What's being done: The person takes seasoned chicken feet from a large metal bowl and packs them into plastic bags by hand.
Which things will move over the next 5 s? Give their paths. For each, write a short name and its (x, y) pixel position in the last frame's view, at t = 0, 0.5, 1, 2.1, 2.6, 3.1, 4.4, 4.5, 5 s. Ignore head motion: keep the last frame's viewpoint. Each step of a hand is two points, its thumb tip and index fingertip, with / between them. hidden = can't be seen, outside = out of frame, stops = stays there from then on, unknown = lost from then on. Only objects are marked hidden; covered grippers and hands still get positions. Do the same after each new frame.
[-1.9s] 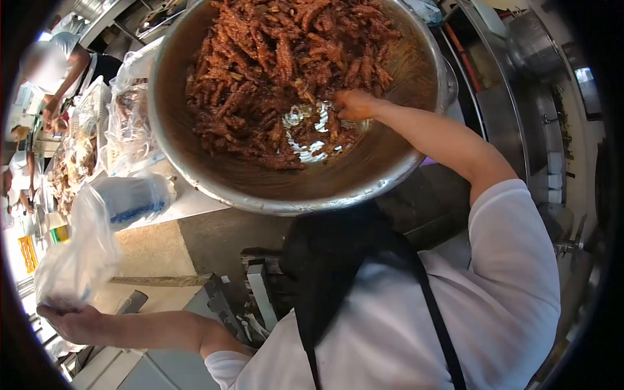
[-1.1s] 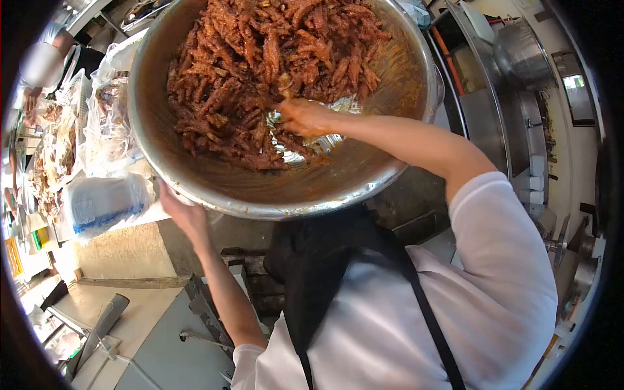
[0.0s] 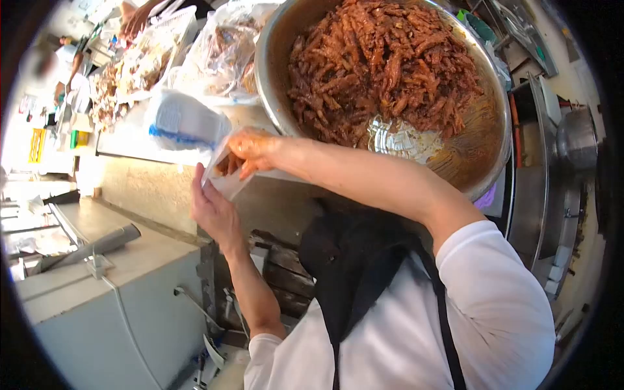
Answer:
clear plastic bag: (226, 171) (219, 2) (250, 25) hidden hidden hidden hidden hidden hidden
clear plastic bag: hidden hidden hidden (264, 181) (279, 171) (262, 175) (175, 11) (194, 24) hidden
handful of seasoned chicken feet: (229, 164) (233, 23) hidden hidden hidden hidden hidden hidden hidden
handful of seasoned chicken feet: hidden hidden (367, 157) (378, 163) (361, 169) (445, 157) (203, 15) hidden hidden
left hand: (205, 181)/(200, 166) outside (220, 48)/(210, 41) (236, 137)/(238, 143) (267, 183)/(266, 173) (241, 175)/(242, 174) (142, 21)/(144, 30) (188, 51)/(185, 59) (168, 91)/(154, 84)
right hand: (218, 148)/(219, 160) (401, 88)/(393, 91) (379, 144)/(365, 139) (377, 165)/(376, 150) (352, 170)/(349, 160) (424, 152)/(425, 158) (413, 90)/(407, 93) (409, 114)/(407, 114) (379, 155)/(370, 146)

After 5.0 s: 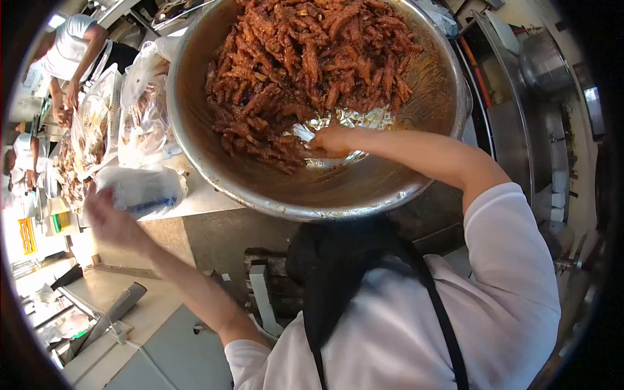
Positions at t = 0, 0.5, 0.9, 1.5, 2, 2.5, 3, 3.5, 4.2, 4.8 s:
clear plastic bag: hidden (83, 230) (182, 249) (217, 196) (209, 212) (194, 217) (178, 210) (111, 117) (122, 139) (122, 139)
handful of seasoned chicken feet: (320, 151) (328, 147) (331, 152) (332, 177) (351, 134) (280, 185) (183, 207) (126, 115) (127, 128) (127, 128)
left hand: (98, 190)/(87, 185) (52, 251)/(53, 253) (111, 228)/(108, 222) (187, 187)/(187, 195) (192, 222)/(191, 223) (170, 233)/(175, 234) (145, 221)/(144, 211) (117, 135)/(107, 135) (96, 200)/(94, 201) (71, 297)/(77, 282)
right hand: (324, 155)/(314, 147) (304, 138)/(308, 140) (299, 118)/(289, 105) (324, 185)/(320, 176) (333, 121)/(341, 104) (247, 173)/(251, 188) (161, 207)/(164, 209) (269, 104)/(260, 91) (306, 131)/(316, 128) (315, 126)/(324, 132)

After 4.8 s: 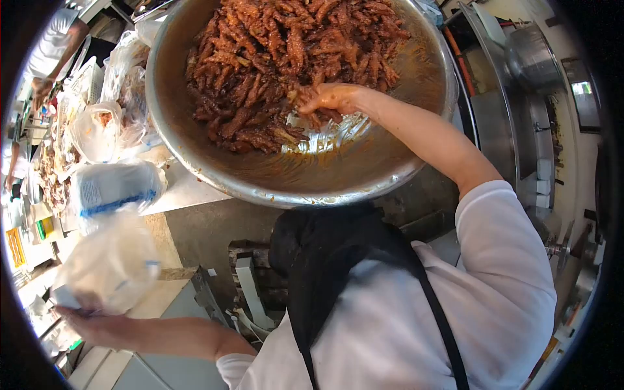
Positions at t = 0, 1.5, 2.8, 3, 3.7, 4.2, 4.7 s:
clear plastic bag: (109, 265) (198, 191) (188, 222) (197, 220) (183, 220) (199, 210) (187, 212)
handful of seasoned chicken feet: (320, 115) (285, 130) (315, 121) (333, 120) (374, 127) (296, 152) (382, 143)
left hand: (58, 310)/(62, 292) (191, 191)/(175, 188) (174, 239)/(186, 243) (179, 234)/(190, 241) (167, 238)/(168, 235) (176, 218)/(176, 210) (165, 229)/(165, 222)
right hand: (301, 110)/(311, 117) (274, 120)/(294, 104) (289, 119)/(300, 120) (319, 115)/(323, 112) (368, 140)/(365, 128) (280, 123)/(268, 158) (367, 141)/(373, 135)

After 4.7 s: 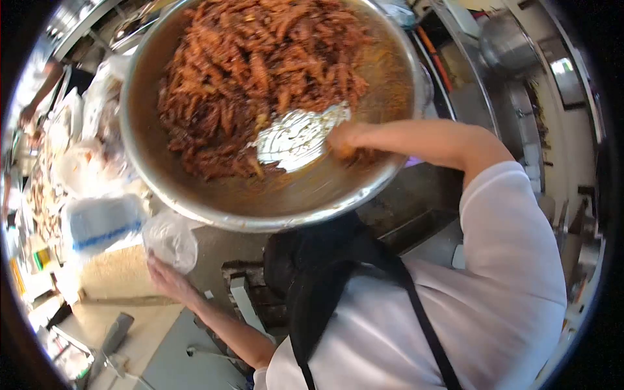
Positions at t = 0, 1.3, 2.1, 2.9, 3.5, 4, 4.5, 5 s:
clear plastic bag: (171, 240) (81, 169) stops
clear plastic bag: hidden hidden (51, 255) (196, 234) (183, 215) (143, 248) (157, 253) (139, 260)
handful of seasoned chicken feet: (356, 154) (87, 157) stops
handful of seasoned chicken feet: hidden hidden hidden (291, 154) (276, 182) (316, 122) (248, 192) (143, 247)
left hand: (151, 258)/(151, 251) (88, 178)/(87, 172) unknown
right hand: (339, 155)/(346, 147) (260, 115)/(267, 116) (249, 155)/(236, 152) (277, 149)/(276, 145) (262, 190)/(262, 177) (303, 101)/(300, 123) (219, 201)/(220, 178) (128, 249)/(135, 253)

